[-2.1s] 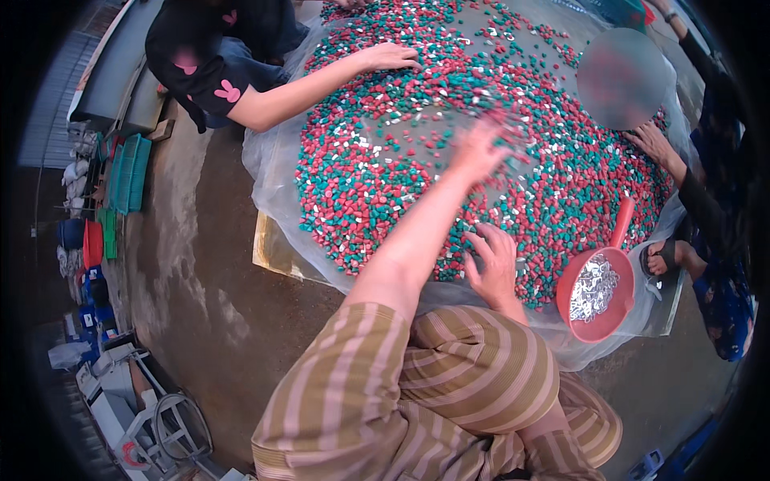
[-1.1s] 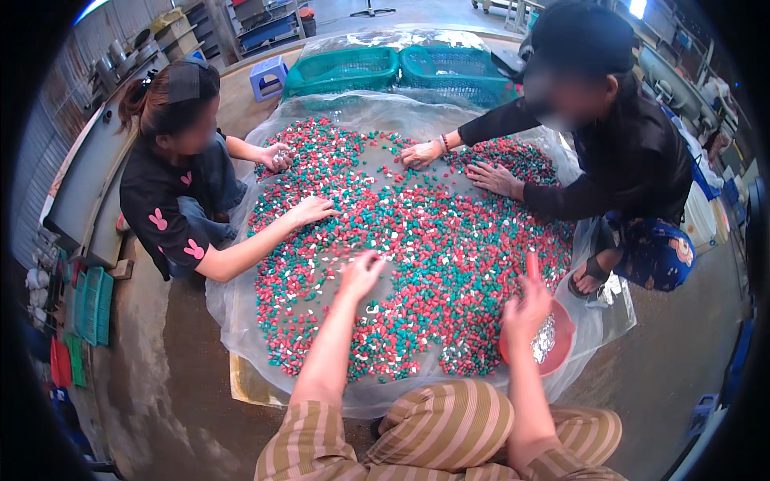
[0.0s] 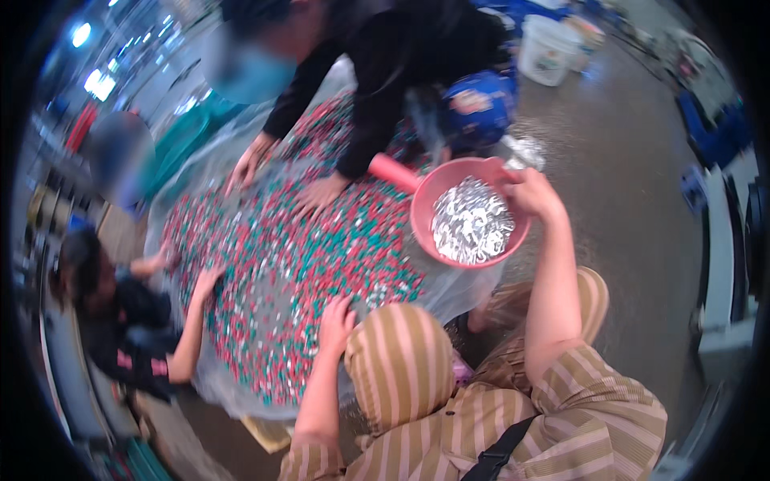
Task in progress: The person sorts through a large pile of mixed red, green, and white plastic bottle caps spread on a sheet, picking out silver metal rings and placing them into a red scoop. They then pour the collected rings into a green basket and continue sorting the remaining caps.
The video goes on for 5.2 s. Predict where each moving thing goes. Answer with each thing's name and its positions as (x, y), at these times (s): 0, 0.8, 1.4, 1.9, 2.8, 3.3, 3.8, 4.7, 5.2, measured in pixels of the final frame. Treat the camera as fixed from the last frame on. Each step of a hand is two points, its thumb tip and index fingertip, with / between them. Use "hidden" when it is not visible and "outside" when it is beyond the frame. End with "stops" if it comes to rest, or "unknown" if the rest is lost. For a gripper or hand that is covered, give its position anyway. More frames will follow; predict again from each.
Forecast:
red plastic scoop: (469, 213) (477, 261) (443, 236) (434, 248) outside outside outside (455, 437) (447, 428)
batch of silver metal rings: (472, 221) (474, 271) (437, 232) (425, 235) outside outside outside (443, 442) (435, 426)
left hand: (354, 313)/(348, 297) (405, 304)/(401, 300) (414, 281)/(400, 278) (414, 293)/(402, 293) outside outside outside (306, 319)/(301, 314) (290, 327)/(286, 330)
right hand: (509, 191)/(502, 180) (494, 205)/(487, 176) (438, 217)/(437, 171) (504, 246)/(507, 230) (660, 428)/(655, 422) (653, 387)/(650, 389) outside (467, 471)/(472, 442) (463, 462)/(467, 436)

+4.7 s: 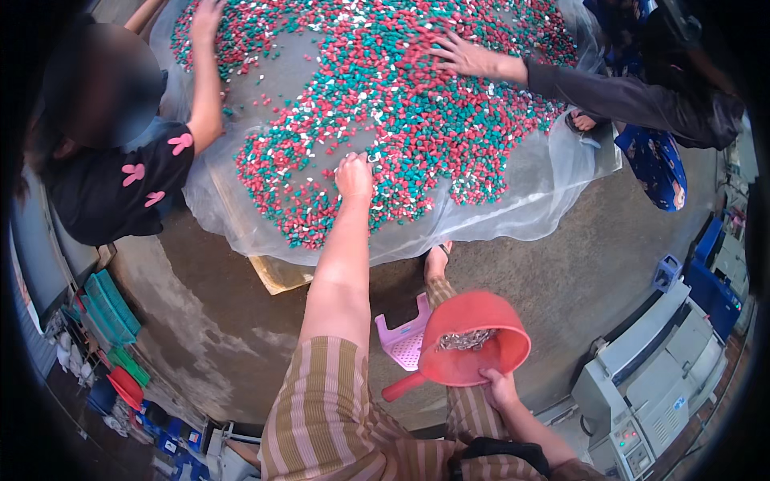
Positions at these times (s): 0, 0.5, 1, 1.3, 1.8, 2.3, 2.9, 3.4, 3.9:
red plastic scoop: (474, 339) (469, 329) (396, 338) (272, 394) (182, 425) (76, 375) (36, 306) hidden hidden
batch of silver metal rings: (466, 340) (463, 324) (382, 339) (244, 420) (164, 466) hidden hidden hidden hidden
left hand: (368, 165)/(364, 157) (362, 179)/(357, 181) (335, 403)/(328, 399) (261, 449)/(237, 417) (221, 480)/(229, 474) (113, 425)/(116, 419) (55, 350)/(58, 345) unknown
right hand: (481, 373)/(487, 349) (479, 364)/(484, 343) (426, 368)/(427, 342) (323, 421)/(316, 412) (214, 424)/(211, 413) (187, 321)/(203, 303) (144, 279)/(158, 269) (112, 329)/(122, 328) (48, 214)/(58, 209)

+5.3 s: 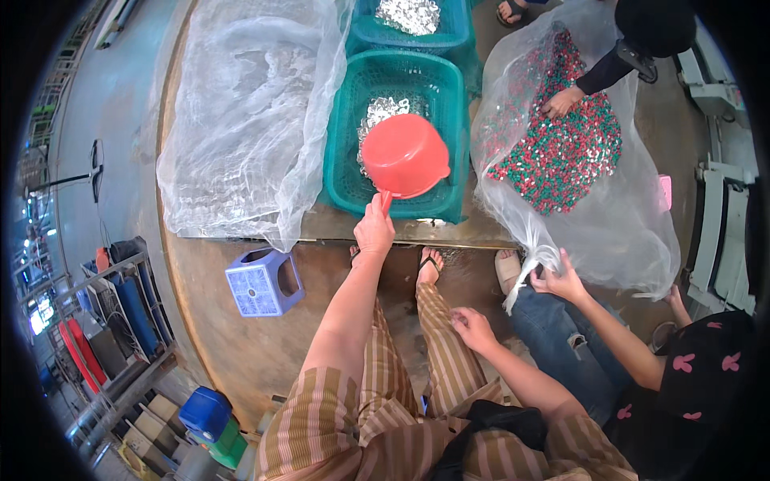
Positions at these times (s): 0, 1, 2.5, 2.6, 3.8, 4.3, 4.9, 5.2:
red plastic scoop: (405, 156) (463, 248) (439, 328) (438, 329) (470, 294) (512, 268) (516, 295) (526, 293)
left hand: (387, 216)/(377, 194) (373, 174)/(373, 184) (360, 143)/(355, 142) (360, 143)/(355, 142) (292, 183)/(283, 175) (431, 326)/(429, 310) (445, 333)/(442, 318) (443, 329)/(438, 315)
right hand: (452, 321)/(453, 310) (458, 283)/(463, 268) (432, 357)/(450, 347) (431, 357)/(450, 347) (468, 331)/(465, 324) (497, 312)/(491, 302) (502, 336)/(496, 322) (509, 332)/(504, 319)

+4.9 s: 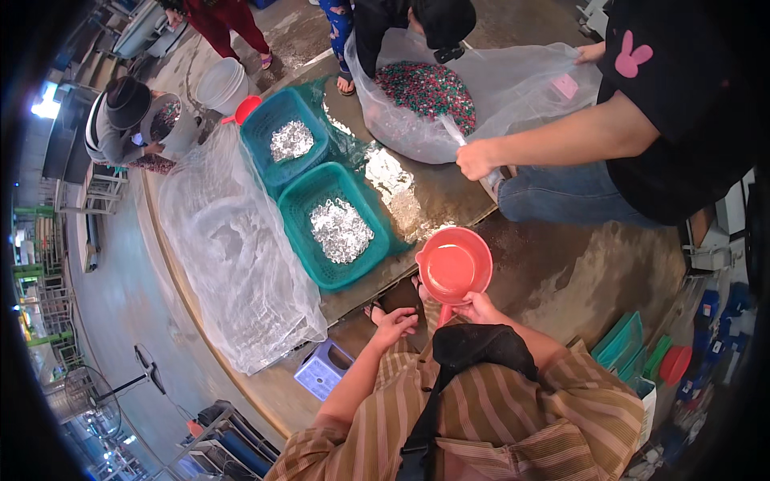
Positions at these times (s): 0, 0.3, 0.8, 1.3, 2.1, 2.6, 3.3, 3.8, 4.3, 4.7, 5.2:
red plastic scoop: (455, 266) (463, 259) (419, 252) (373, 286) (347, 328) (348, 326) (353, 324) (356, 326) (362, 321) (378, 310) (378, 278)
left hand: (414, 317)/(414, 311) (413, 316)/(412, 311) (420, 325)/(421, 315) (402, 353)/(401, 343) (351, 389)/(354, 380) (349, 387)/(352, 378) (361, 384)/(364, 374) (360, 388)/(363, 377) (366, 385)/(369, 379) (384, 369)/(383, 367) (380, 332)/(378, 327)
right hand: (465, 297)/(457, 291) (470, 290)/(463, 285) (439, 282)/(430, 280) (404, 302)/(398, 300) (372, 346)/(370, 344) (367, 344)/(366, 346) (378, 345)/(379, 347) (382, 344)/(383, 345) (385, 345)/(381, 343) (398, 333)/(396, 333) (409, 297)/(408, 304)

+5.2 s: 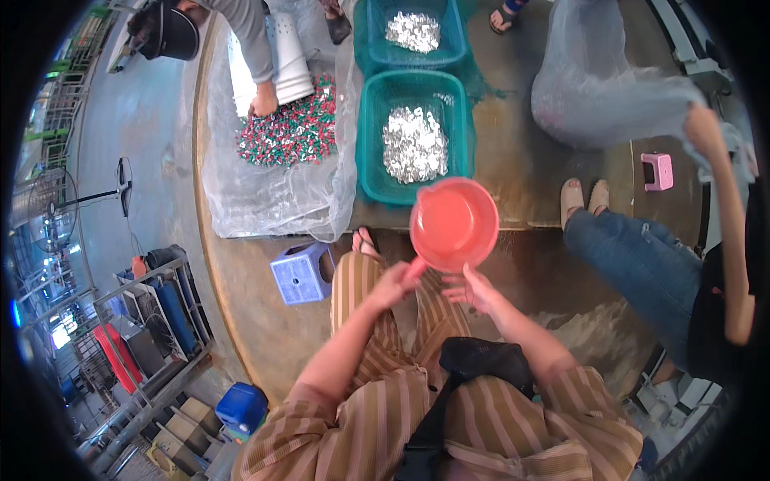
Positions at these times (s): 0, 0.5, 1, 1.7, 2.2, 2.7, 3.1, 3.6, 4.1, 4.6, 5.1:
red plastic scoop: (455, 225) (335, 129) (334, 116) (389, 157) (387, 172) stops
green mesh-lined basket: (415, 138) (415, 138) (423, 137) (443, 123) stops
batch of silver metal rings: (414, 146) (414, 146) (423, 142) (439, 121) stops
small handful of silver rings: hidden hidden hidden hidden (315, 162) (323, 164) (313, 160) (308, 167) (306, 166) (298, 167) (304, 175)
left hand: (419, 281)/(416, 273) (341, 176)/(340, 174) (351, 158)/(352, 153) (349, 174)/(349, 172) (315, 162)/(314, 160) (328, 163)/(322, 164) (316, 160)/(311, 160) (307, 165)/(304, 165) (304, 162)/(301, 162) (302, 161)/(301, 162) (310, 170)/(309, 170)
right hand: (465, 262)/(453, 265) (437, 211)/(439, 225) (461, 192)/(466, 190) (381, 136)/(376, 119) (336, 145)/(337, 139) (344, 146)/(341, 138) (342, 139)/(346, 140) (342, 128)/(341, 134) (340, 136)/(345, 139) (338, 137)/(350, 139) (345, 140)/(348, 138)

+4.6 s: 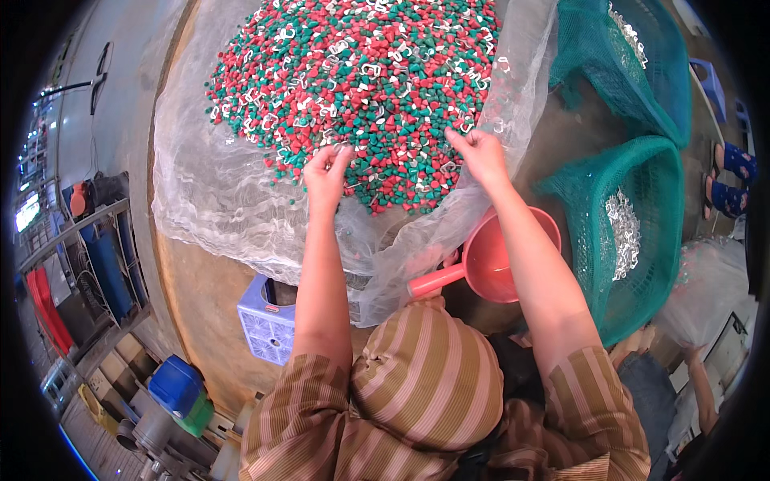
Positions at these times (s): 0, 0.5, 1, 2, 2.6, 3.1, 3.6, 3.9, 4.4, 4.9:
small handful of silver rings: (334, 162) (341, 181) (351, 173) (368, 192) (417, 183) (447, 165) (489, 178) (464, 155) (486, 151) (497, 177)
small handful of silver rings: (467, 135) (469, 145) (443, 152) (478, 183) (476, 161) (505, 163) (515, 165) (536, 165) (525, 153) (511, 159)
left hand: (348, 153)/(344, 153) (358, 177)/(356, 176) (365, 173)/(354, 164) (373, 185)/(368, 179) (428, 175)/(427, 172) (457, 166)/(451, 162) (487, 181)/(486, 175) (482, 164)/(480, 164) (491, 162)/(493, 156) (493, 183)/(499, 170)
right hand: (444, 140)/(461, 153) (451, 151)/(456, 148) (443, 154)/(450, 153) (479, 184)/(482, 179) (462, 145)/(461, 152) (496, 173)/(503, 164) (511, 158)/(512, 165) (531, 146)/(529, 151) (518, 153)/(525, 142) (508, 161)/(519, 156)

